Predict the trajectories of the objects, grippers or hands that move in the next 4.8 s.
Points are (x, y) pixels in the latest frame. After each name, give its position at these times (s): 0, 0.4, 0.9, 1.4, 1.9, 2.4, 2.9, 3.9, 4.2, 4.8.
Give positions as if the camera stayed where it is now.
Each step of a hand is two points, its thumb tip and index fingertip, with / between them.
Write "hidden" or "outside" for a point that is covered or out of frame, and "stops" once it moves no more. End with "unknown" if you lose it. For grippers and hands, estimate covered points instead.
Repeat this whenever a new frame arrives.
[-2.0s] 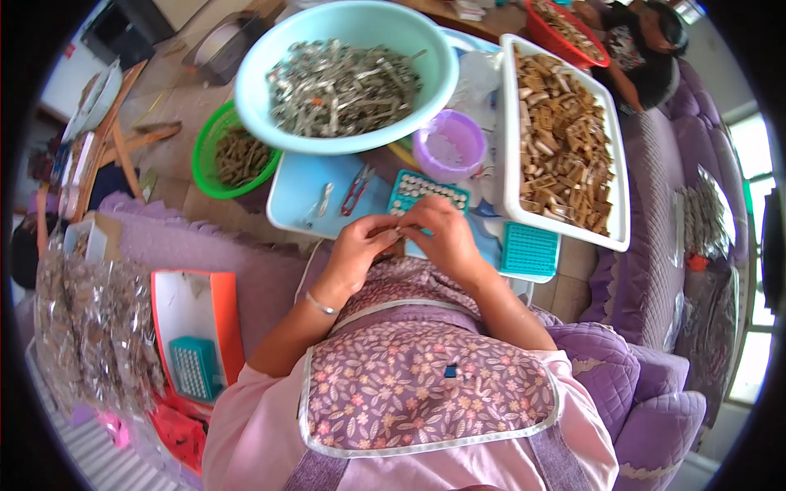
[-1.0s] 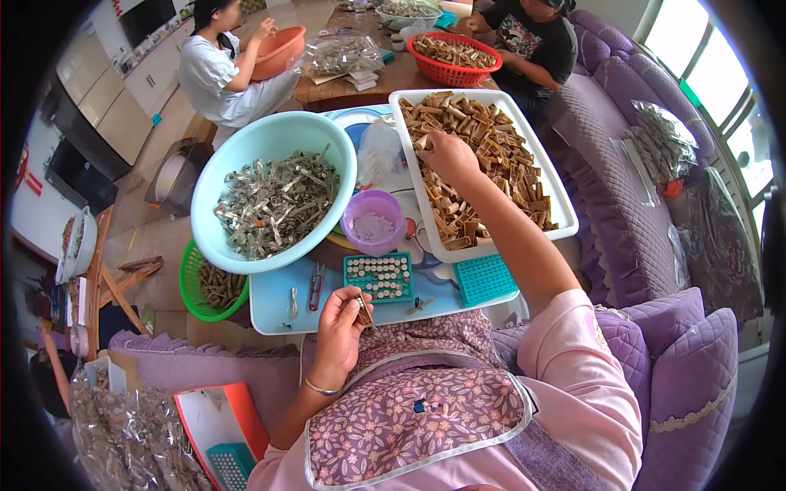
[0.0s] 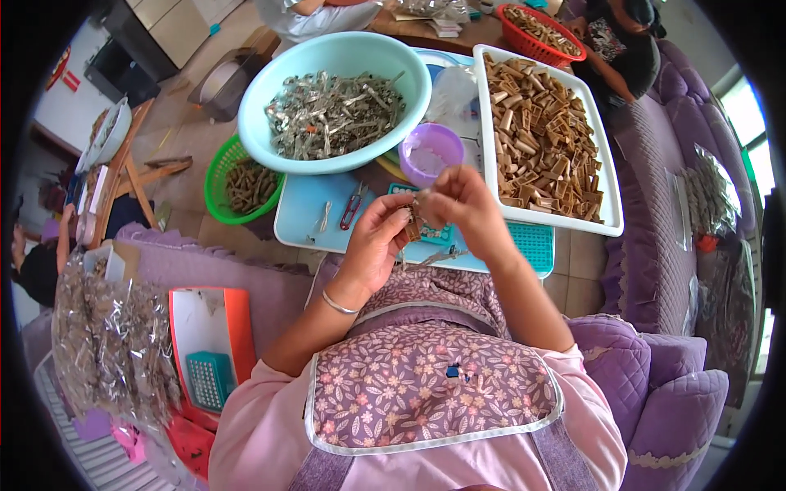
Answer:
brown cork-shaped light casing with LED wire: (411, 226) (395, 222) (396, 220) (389, 252) (374, 240) (391, 238) (390, 232) (413, 236) (414, 239) (415, 244)
brown plastic casing cover: (425, 199) (418, 205) (406, 224) hidden hidden hidden hidden hidden hidden hidden
small clear plastic cap: hidden hidden hidden hidden hidden hidden (433, 159) (419, 222) hidden hidden
left hand: (402, 210)/(408, 200) (398, 216)/(395, 203) (400, 223)/(394, 202) (397, 261)/(390, 245) (363, 235)/(370, 218) (381, 231)/(388, 217) (378, 223)/(386, 209) (400, 224)/(408, 211) (400, 227)/(411, 215) (405, 232)/(412, 218)
right hand: (430, 195)/(440, 185) (418, 224)/(426, 206) (404, 238)/(411, 221) (400, 268)/(402, 250) (465, 212)/(468, 203) (422, 161)/(422, 162) (439, 161)/(439, 151) (425, 221)/(426, 216) (422, 225)/(423, 218) (429, 232)/(433, 226)

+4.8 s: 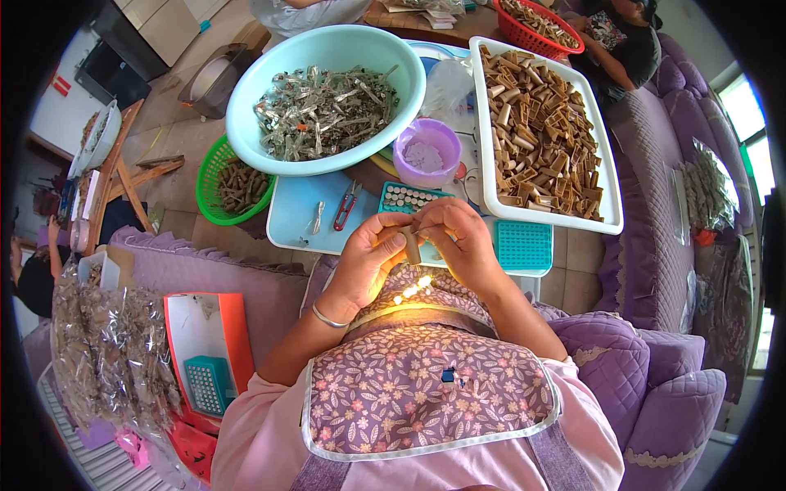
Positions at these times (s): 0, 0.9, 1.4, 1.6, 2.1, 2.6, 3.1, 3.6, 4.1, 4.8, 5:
brown cork-shaped light casing with LED wire: (411, 245) (415, 246) (327, 109) (285, 132) hidden hidden hidden hidden hidden hidden hidden
brown plastic casing half: hidden hidden hidden hidden (443, 160) (256, 240) (310, 232) (342, 235) stops
bundled silver LED wire string: (317, 218) (317, 218) (317, 218) (317, 218) (317, 218) (331, 232) (348, 249) (371, 263) (355, 273) (364, 272) (365, 272)
left hand: (401, 234)/(408, 218) (407, 236)/(412, 220) (314, 108)/(316, 95) (269, 136)/(267, 123) (279, 183)/(257, 154) (246, 240)/(245, 223) (305, 234)/(298, 216) (349, 241)/(343, 222) (345, 240)/(345, 223) (329, 236)/(330, 220) (331, 238)/(332, 222)
right hand: (425, 233)/(430, 227) (427, 237)/(428, 227) (508, 116)/(514, 109) (517, 111)/(525, 111) (445, 162)/(445, 147) (316, 233)/(306, 231) (331, 217)/(336, 218) (352, 238)/(360, 241) (355, 261)/(360, 226) (371, 248)/(379, 224) (375, 246)/(380, 226)

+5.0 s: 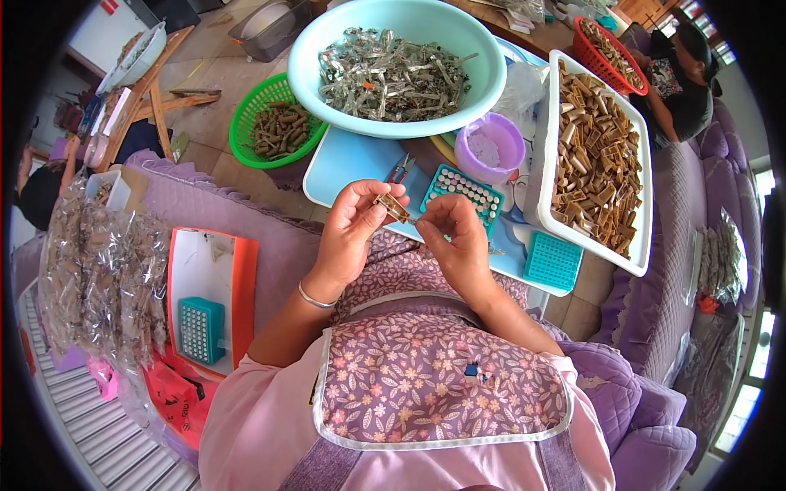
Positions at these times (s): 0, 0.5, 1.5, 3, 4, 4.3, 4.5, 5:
brown plastic casing half: (393, 207) (393, 212) (404, 209) (428, 230) (422, 235) stops
bundled silver LED wire string: (405, 249) (401, 252) hidden (432, 252) (427, 253) stops
left hand: (381, 205)/(386, 189) (380, 205)/(387, 192) (389, 207)/(401, 193) (421, 218)/(432, 207) (421, 221)/(429, 214) stops
right hand: (420, 225)/(432, 207) (426, 237)/(417, 222) (420, 239)/(409, 217) (469, 209)/(463, 200) (441, 223)/(440, 216) (441, 207)/(442, 202) (441, 207)/(443, 202) (437, 213)/(436, 209)

